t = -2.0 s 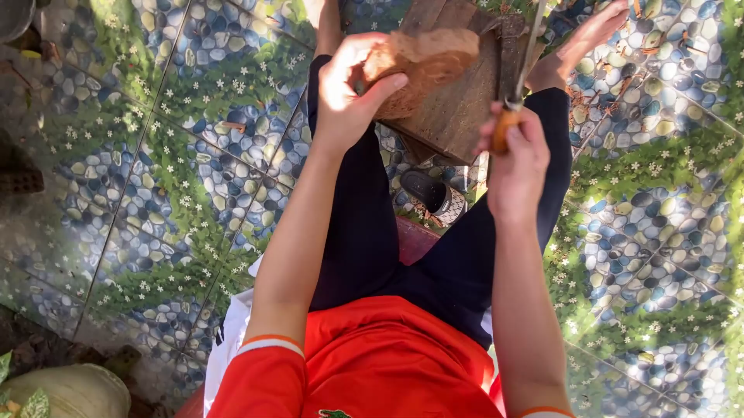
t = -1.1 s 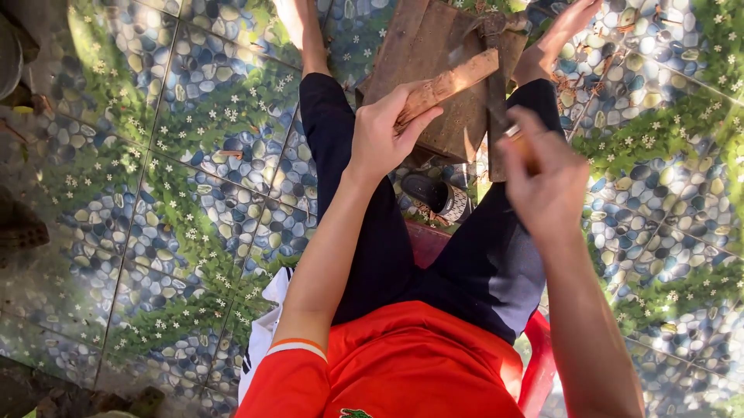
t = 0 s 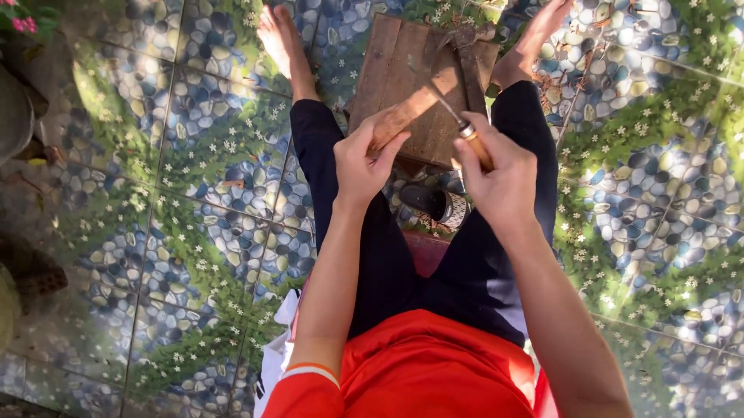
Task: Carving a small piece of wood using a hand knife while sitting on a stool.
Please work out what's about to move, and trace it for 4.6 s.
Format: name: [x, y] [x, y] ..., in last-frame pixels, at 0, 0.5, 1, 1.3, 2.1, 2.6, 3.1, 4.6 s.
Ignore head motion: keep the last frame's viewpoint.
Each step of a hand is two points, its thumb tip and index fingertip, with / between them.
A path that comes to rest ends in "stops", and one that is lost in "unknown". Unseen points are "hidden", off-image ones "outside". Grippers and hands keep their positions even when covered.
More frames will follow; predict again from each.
carved reddish wood piece: [413, 107] [392, 109] [393, 124] [395, 125] [393, 125] [395, 124] [394, 121] [390, 115]
wooden-handled carving knife: [465, 129] [465, 130] [469, 154] [466, 145] [470, 152] [465, 152] [481, 98] [436, 133]
left hand: [405, 131]/[396, 110] [378, 129]/[370, 120] [385, 135]/[380, 113] [387, 138]/[381, 113] [387, 138]/[378, 112] [386, 137]/[379, 113] [382, 138]/[377, 112] [389, 135]/[380, 125]
right hand: [459, 141]/[460, 116] [460, 146]/[462, 121] [466, 167]/[471, 142] [462, 156]/[467, 135] [464, 165]/[469, 144] [466, 155]/[453, 159] [443, 105]/[442, 105] [434, 160]/[431, 153]

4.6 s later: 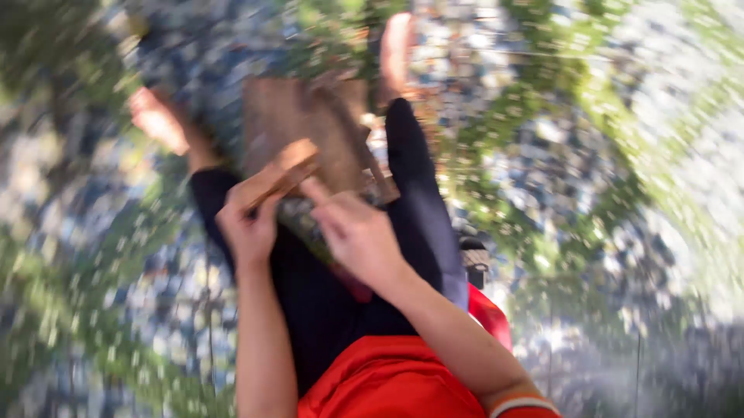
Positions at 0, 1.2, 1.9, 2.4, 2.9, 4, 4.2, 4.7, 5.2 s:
carved reddish wood piece: [277, 174] hidden hidden [282, 170] [291, 172] [299, 179] [307, 183] [304, 178] [301, 178]
wooden-handled carving knife: [309, 186] hidden [323, 218] [319, 222] [316, 208] [330, 230] [314, 211] [326, 223] [320, 207]
right hand: [317, 210]/[311, 204] [311, 237]/[312, 240] [324, 226]/[326, 247] [316, 231]/[331, 236] [310, 217]/[328, 228] [333, 244]/[337, 237] [315, 222]/[320, 208] [328, 237]/[341, 252] [321, 215]/[336, 234]

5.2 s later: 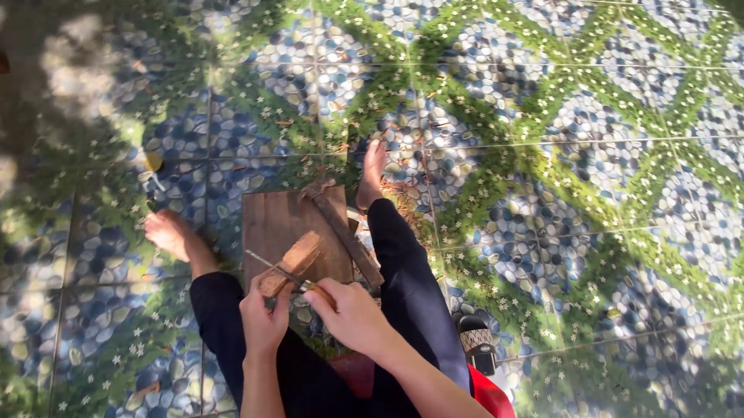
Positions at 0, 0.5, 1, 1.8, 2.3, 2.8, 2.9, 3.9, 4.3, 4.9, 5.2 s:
carved reddish wood piece: [291, 264] [277, 264] [280, 266] [282, 260] [280, 259] [277, 254] [276, 251] [276, 249] [273, 250] [275, 251] [278, 254]
wooden-handled carving knife: [306, 286] [302, 298] [295, 296] [305, 296] [296, 282] [284, 307] [283, 308] [286, 280] [290, 276] [297, 260] [315, 246]
left hand: [287, 285]/[277, 270] [272, 282]/[260, 280] [287, 280]/[275, 269] [281, 276]/[273, 261] [283, 272]/[269, 253] [282, 267]/[266, 248] [281, 267]/[265, 247] [277, 269]/[271, 260] [276, 268]/[268, 264] [278, 265]/[269, 255] [282, 266]/[272, 256]
right hand: [307, 292]/[322, 309] [307, 311]/[326, 323] [304, 320]/[313, 325] [312, 316]/[325, 307] [302, 301]/[314, 293] [293, 325]/[296, 314] [298, 322]/[302, 308] [294, 303]/[307, 294] [300, 296]/[313, 285] [309, 280]/[317, 265] [322, 267]/[331, 250]

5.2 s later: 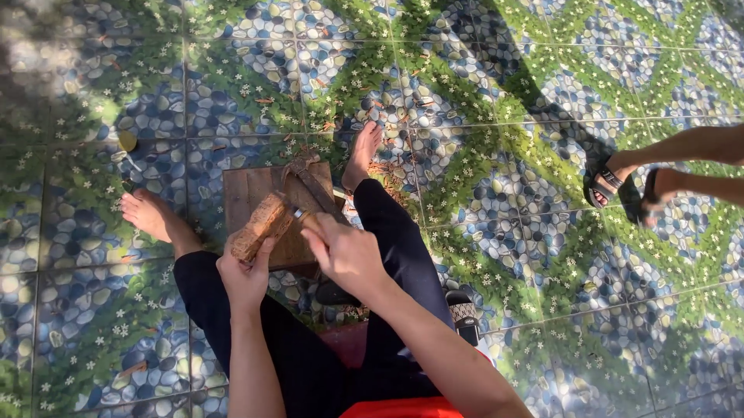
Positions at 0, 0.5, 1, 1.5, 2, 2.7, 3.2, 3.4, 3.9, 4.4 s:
carved reddish wood piece: [262, 226] [260, 226] [252, 221] [250, 221] [220, 186] [266, 166] [262, 160] [252, 167] [236, 149] [237, 219]
wooden-handled carving knife: [299, 215] [312, 225] [310, 220] [292, 224] [435, 213] [394, 210] [426, 232] [421, 233] [423, 231] [426, 230]
left hand: [266, 238]/[255, 228] [263, 240]/[252, 228] [254, 236]/[244, 224] [253, 235]/[244, 222] [203, 223]/[189, 212] [284, 186]/[272, 179] [270, 190]/[246, 172] [267, 215]/[262, 176] [235, 187]/[210, 173] [221, 233]/[220, 234]
right hand: [306, 236]/[315, 220] [317, 242]/[322, 237] [318, 238]/[320, 230] [297, 244]/[302, 234] [438, 225]/[424, 226] [385, 223]/[385, 223] [416, 242]/[416, 246] [410, 244]/[410, 247] [412, 241]/[415, 243] [417, 239]/[417, 240]

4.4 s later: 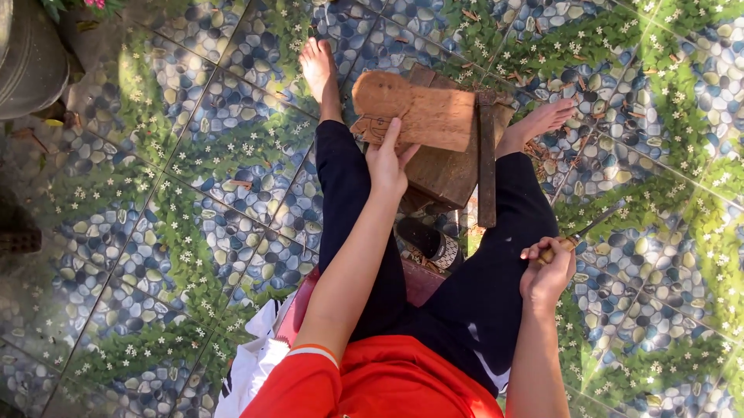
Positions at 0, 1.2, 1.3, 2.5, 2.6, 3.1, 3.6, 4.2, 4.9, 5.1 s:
carved reddish wood piece: [413, 114] [412, 136] [413, 136] [413, 136] [412, 133] [440, 117] [438, 119] [450, 132] [474, 146] [467, 134]
wooden-handled carving knife: [572, 239] [580, 241] [579, 240] [580, 242] [580, 242] [580, 242] [580, 243] [532, 220] [488, 159] [487, 165]
left hand: [397, 118]/[386, 119] [394, 133]/[381, 136] [395, 133]/[382, 136] [392, 135]/[380, 138] [392, 133]/[379, 133] [403, 143]/[398, 124] [401, 142]/[398, 124] [454, 152]/[454, 125] [454, 161]/[456, 137] [450, 149]/[453, 124]
right hand: [554, 241]/[553, 242] [561, 245]/[561, 246] [561, 244]/[560, 246] [563, 245]/[560, 245] [563, 245]/[560, 245] [563, 246]/[560, 248] [562, 246]/[558, 247] [537, 232]/[519, 223] [485, 185]/[497, 158] [484, 186]/[495, 156]

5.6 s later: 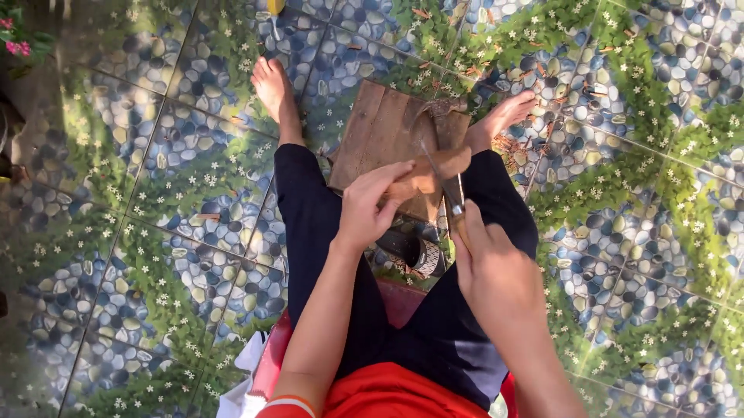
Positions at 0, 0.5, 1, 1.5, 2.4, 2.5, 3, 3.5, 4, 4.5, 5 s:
carved reddish wood piece: [428, 173] [398, 169] [391, 167] [392, 161] [392, 159] [396, 158] [398, 161] [396, 159] [402, 159] [401, 160] [414, 162]
wooden-handled carving knife: [457, 211] [473, 198] [414, 210] [396, 224] [397, 214] [403, 203] [408, 203] [401, 212] [436, 198] [442, 189] [446, 194]
left hand: [404, 188]/[412, 168] [379, 186]/[380, 163] [382, 191]/[374, 161] [384, 178]/[374, 156] [380, 178]/[376, 154] [388, 180]/[381, 156] [387, 181]/[381, 156] [386, 178]/[379, 154] [391, 177]/[385, 154] [390, 179]/[385, 155] [403, 181]/[398, 156]
right hand: [455, 242]/[467, 206] [470, 223]/[480, 196] [410, 234]/[415, 200] [398, 244]/[398, 209] [397, 236]/[399, 203] [402, 222]/[405, 191] [406, 224]/[412, 195] [401, 231]/[404, 202] [431, 215]/[438, 182] [441, 205]/[445, 176] [445, 210]/[450, 179]

